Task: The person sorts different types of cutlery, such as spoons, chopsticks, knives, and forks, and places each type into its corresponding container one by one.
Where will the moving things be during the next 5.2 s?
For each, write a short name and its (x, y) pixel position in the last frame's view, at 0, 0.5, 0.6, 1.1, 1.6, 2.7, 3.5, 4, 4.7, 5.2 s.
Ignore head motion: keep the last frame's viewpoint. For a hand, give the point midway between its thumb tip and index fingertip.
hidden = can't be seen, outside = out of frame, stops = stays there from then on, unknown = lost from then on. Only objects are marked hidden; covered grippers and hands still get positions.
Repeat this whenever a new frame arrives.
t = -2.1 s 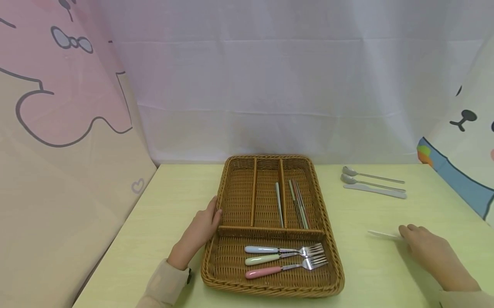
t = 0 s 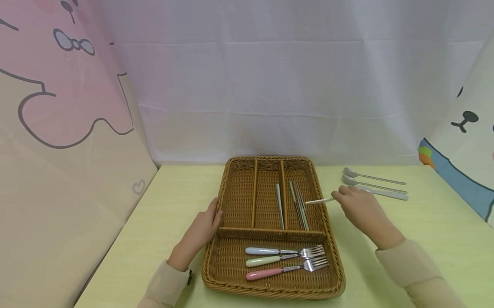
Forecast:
white plastic knife: (334, 198) (308, 192) (303, 191) (286, 194) (276, 199) (275, 206) (264, 206) stops
right hand: (339, 199) (311, 192) (307, 192) (288, 194) (279, 201) (277, 207) (276, 200) (288, 187) (323, 180) (342, 183)

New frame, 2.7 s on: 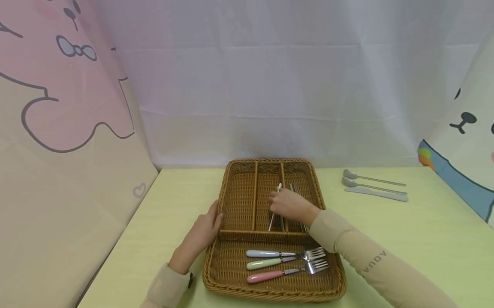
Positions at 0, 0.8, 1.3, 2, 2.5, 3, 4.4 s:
white plastic knife: (275, 208) (264, 208) stops
right hand: (278, 209) (276, 202) (288, 189) (323, 182) (342, 185) (358, 190) (371, 195)

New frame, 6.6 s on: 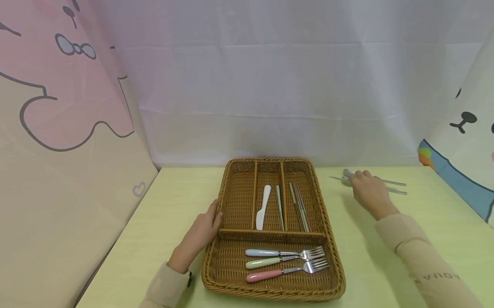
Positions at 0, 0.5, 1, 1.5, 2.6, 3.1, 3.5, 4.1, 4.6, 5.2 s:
gray plastic knife: (363, 184) (343, 178) (323, 179) (305, 184) (276, 199) (275, 205) stops
right hand: (353, 183) (336, 180) (316, 183) (299, 187) (278, 203) (278, 208) (278, 211) (276, 204) (284, 193) (311, 181)

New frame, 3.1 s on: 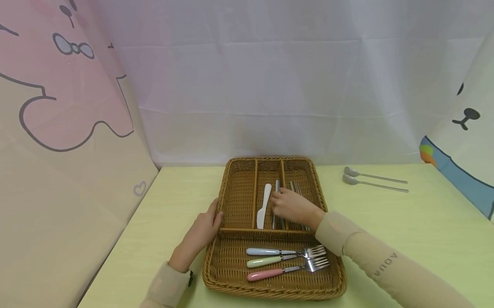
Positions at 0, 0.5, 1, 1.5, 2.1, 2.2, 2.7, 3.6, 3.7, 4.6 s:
right hand: (278, 207) (279, 210) (277, 203) (285, 192) (312, 180) (316, 179) (339, 178) (365, 182) (367, 183) (373, 185)

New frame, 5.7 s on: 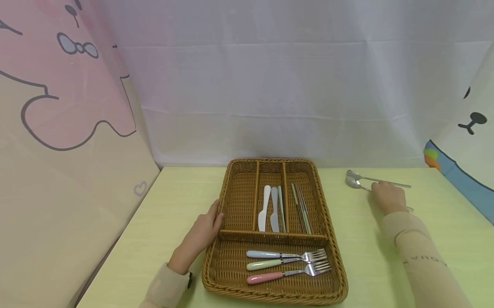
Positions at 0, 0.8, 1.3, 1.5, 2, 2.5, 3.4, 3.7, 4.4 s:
long metal spoon: (378, 193) (375, 193) (364, 186) (355, 184) (330, 182) (306, 186) (279, 191) (275, 192) (266, 193)
right hand: (376, 193) (374, 192) (361, 186) (354, 184) (331, 183) (306, 183) (278, 191) unknown

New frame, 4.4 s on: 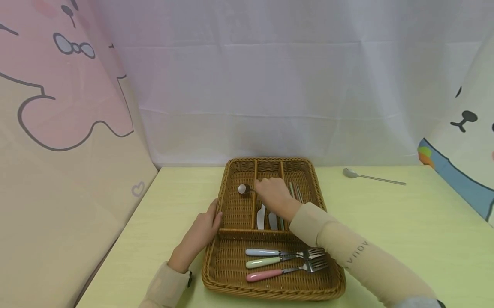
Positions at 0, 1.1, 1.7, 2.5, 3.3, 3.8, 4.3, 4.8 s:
long metal spoon: (264, 192) (244, 203) stops
right hand: (259, 190) (243, 214) (242, 226) (250, 209) (295, 180) (327, 174) (351, 177) (363, 181)

